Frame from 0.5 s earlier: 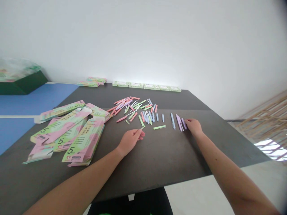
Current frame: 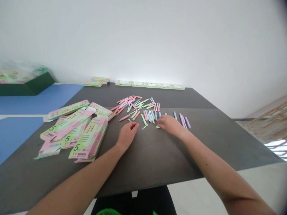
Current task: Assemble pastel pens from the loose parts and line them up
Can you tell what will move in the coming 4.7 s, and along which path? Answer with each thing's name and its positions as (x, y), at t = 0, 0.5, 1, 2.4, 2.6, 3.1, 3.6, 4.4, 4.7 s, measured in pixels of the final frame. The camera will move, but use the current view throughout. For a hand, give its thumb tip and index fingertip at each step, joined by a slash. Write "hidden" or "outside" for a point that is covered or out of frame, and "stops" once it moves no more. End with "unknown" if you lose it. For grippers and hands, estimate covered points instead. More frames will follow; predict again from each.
green pen barrel: (158, 127) (155, 122) (147, 125) (156, 125) (156, 125) (148, 125) (148, 126) (162, 121) (169, 120)
left hand: (139, 125)/(139, 127) (144, 130)/(144, 130) (143, 130)/(143, 130) (142, 128)/(144, 121) (142, 129)/(145, 124) (140, 128)/(142, 122) (143, 129)/(145, 125) (138, 124)/(139, 119) (141, 124)/(142, 120)
right hand: (160, 124)/(158, 123) (157, 123)/(156, 124) (149, 125)/(149, 127) (159, 132)/(159, 131) (160, 133)/(160, 131) (149, 131)/(149, 130) (148, 132)/(147, 132) (160, 118)/(158, 118) (164, 115)/(162, 115)

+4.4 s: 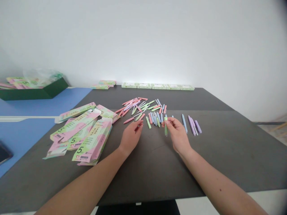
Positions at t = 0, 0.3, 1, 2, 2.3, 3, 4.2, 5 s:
green pen barrel: (166, 127) (170, 124) (175, 122) (175, 121) (175, 121) (176, 120) (169, 124) (164, 130)
white ink refill: hidden hidden hidden hidden hidden hidden (162, 117) (152, 118)
left hand: (142, 127)/(143, 121) (145, 127)/(146, 123) (149, 122)/(148, 118) (151, 120)/(150, 120) (152, 122)/(149, 119) (152, 119)/(151, 117) (156, 125)/(155, 126) (148, 118)/(148, 119)
right hand: (166, 122)/(164, 121) (170, 118)/(168, 118) (176, 115)/(173, 115) (177, 115)/(174, 114) (177, 115)/(174, 115) (178, 114)/(176, 114) (170, 117)/(167, 116) (166, 125)/(162, 121)

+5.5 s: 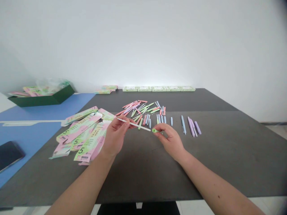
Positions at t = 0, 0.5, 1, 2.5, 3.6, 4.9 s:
green pen barrel: (155, 131) (154, 137) (153, 136) (175, 121) (176, 120) (161, 133)
white ink refill: (134, 124) (139, 135) (146, 134) (175, 109) (175, 108) (151, 129)
left hand: (130, 123)/(129, 123) (139, 137)/(139, 135) (147, 136)/(149, 137) (155, 124)/(153, 120) (157, 116)/(156, 118) (136, 129)/(137, 126)
right hand: (155, 133)/(154, 132) (154, 138)/(152, 137) (153, 137)/(152, 137) (175, 114)/(171, 116) (176, 114)/(172, 116) (155, 132)/(153, 135)

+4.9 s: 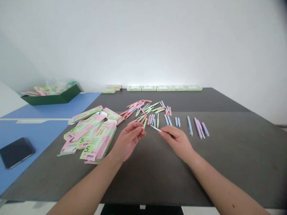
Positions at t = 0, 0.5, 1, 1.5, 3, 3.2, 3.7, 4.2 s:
green pen barrel: (167, 134) (168, 137) (164, 138) (162, 131) (172, 127) (172, 127) hidden hidden
white ink refill: (157, 129) (154, 132) (154, 134) (158, 125) (168, 116) (168, 117) (163, 119) (163, 121)
green pen front section: hidden hidden hidden hidden hidden (139, 113) (146, 144) (151, 146)
left hand: (141, 129)/(142, 126) (143, 130)/(144, 128) (148, 134)/(151, 133) (143, 125)/(142, 124) (140, 117)/(139, 120) (144, 115)/(143, 116) (144, 147)/(144, 142) (145, 147)/(146, 142)
right hand: (161, 133)/(159, 135) (160, 136)/(156, 137) (159, 136)/(155, 138) (160, 130)/(158, 134) (171, 122)/(166, 124) (171, 122)/(166, 125) (166, 126)/(163, 130) (166, 127)/(162, 129)

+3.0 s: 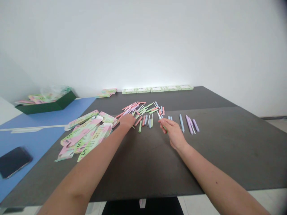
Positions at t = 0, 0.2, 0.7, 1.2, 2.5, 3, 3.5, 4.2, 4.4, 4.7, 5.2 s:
green pen barrel: (163, 125) (163, 125) hidden hidden (151, 137) (150, 138) (151, 141) (148, 142) (156, 152) (155, 151) (149, 141)
white ink refill: (159, 116) (159, 116) (155, 119) (155, 120) hidden hidden hidden hidden hidden hidden hidden
green pen front section: hidden (132, 115) (137, 142) (142, 143) (139, 134) stops
left hand: (135, 118)/(134, 121) (137, 116)/(137, 118) (135, 144)/(135, 140) (137, 145)/(138, 140) (138, 134)/(138, 131) (139, 135)/(138, 133) (140, 134)/(141, 132) stops
right hand: (162, 120)/(158, 123) (161, 121)/(158, 124) (157, 125)/(156, 128) (157, 126)/(155, 128) (148, 138)/(146, 136) (148, 139)/(144, 129) (145, 143)/(145, 132) (145, 144)/(140, 135) (144, 144)/(142, 134) (145, 141)/(139, 142) (145, 142)/(143, 140)

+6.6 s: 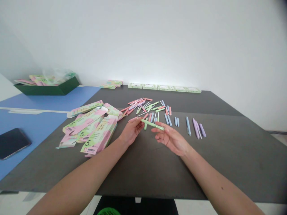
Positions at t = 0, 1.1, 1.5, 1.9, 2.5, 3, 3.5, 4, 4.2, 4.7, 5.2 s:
green pen barrel: (159, 127) (163, 130) (156, 139) (163, 136) (204, 140) (194, 135) (194, 140) stops
green pen front section: (148, 122) (147, 123) (146, 125) (148, 125) (196, 132) (191, 127) stops
blue pen barrel: (166, 119) (166, 119) (166, 119) (166, 119) (166, 119) (166, 119) (166, 116) (157, 122) (152, 127) (145, 124) (145, 124)
left hand: (141, 118)/(143, 118) (142, 119)/(143, 119) (140, 120)/(142, 119) (141, 120)/(143, 120) (151, 126)/(154, 126) (150, 127)/(154, 127) (154, 131)/(157, 131) (152, 128)/(156, 128) (151, 126)/(154, 127) (143, 121)/(144, 121) (143, 121)/(144, 122)
right hand: (165, 128)/(156, 124) (162, 129)/(156, 124) (159, 133)/(153, 129) (160, 132)/(154, 128) (204, 141)/(202, 136) (191, 134)/(193, 131) (167, 119)/(168, 115) (158, 121)/(158, 126) (154, 130)/(155, 135) (160, 123)/(160, 124) (162, 160)/(161, 146)

